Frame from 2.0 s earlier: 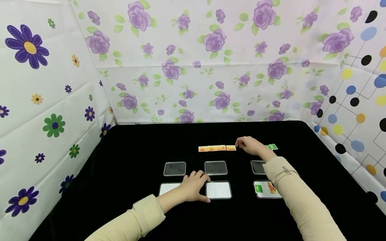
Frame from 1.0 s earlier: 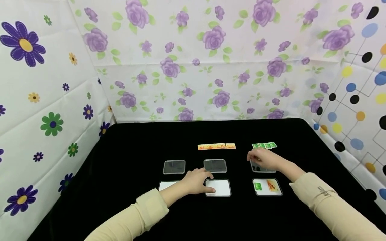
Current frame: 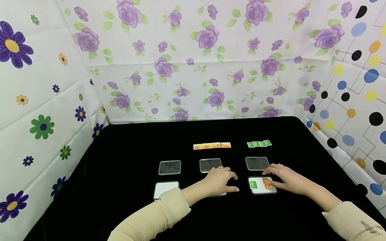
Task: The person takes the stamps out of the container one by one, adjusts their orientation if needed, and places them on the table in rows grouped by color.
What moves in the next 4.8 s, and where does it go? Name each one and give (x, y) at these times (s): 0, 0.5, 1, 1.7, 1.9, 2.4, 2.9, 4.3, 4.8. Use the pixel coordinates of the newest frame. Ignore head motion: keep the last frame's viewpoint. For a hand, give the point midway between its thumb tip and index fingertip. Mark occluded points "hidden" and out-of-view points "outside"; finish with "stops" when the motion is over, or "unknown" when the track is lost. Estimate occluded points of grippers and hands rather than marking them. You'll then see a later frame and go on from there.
green postage stamp: (253, 185) (253, 185) (254, 183) (254, 183) (254, 183) (255, 183) (253, 183) (249, 178) (245, 171)
left hand: (234, 183) (246, 179) (255, 183) (253, 184) (253, 184) (252, 184) (250, 181) (248, 173) (243, 166)

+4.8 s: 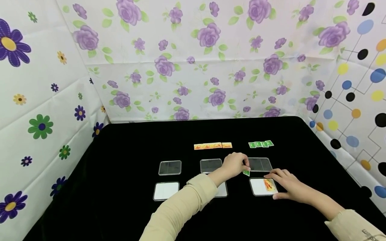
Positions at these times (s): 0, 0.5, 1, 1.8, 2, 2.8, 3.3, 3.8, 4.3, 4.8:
green postage stamp: (247, 172) (243, 162) (245, 156) (245, 144) stops
left hand: (245, 167) (240, 158) (241, 152) (241, 140) (240, 141) (241, 140) (242, 141) (244, 144) (248, 151) (261, 173)

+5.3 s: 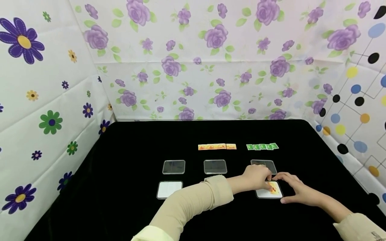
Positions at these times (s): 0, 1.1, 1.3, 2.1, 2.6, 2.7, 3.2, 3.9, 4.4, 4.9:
orange postage stamp: (273, 188) (274, 188) (273, 187) (274, 188) (274, 188) (276, 187) (273, 188) (265, 177) (256, 172) (241, 164)
left hand: (267, 184) (268, 185) (268, 182) (267, 182) (267, 181) (268, 182) (265, 182) (257, 174) (250, 167) (236, 161)

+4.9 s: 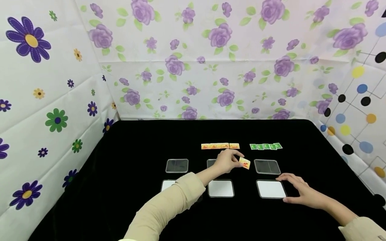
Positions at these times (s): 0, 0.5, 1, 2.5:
orange postage stamp: (244, 163) (227, 158) (210, 153) (196, 147)
left hand: (240, 160) (222, 156) (206, 150) (193, 145)

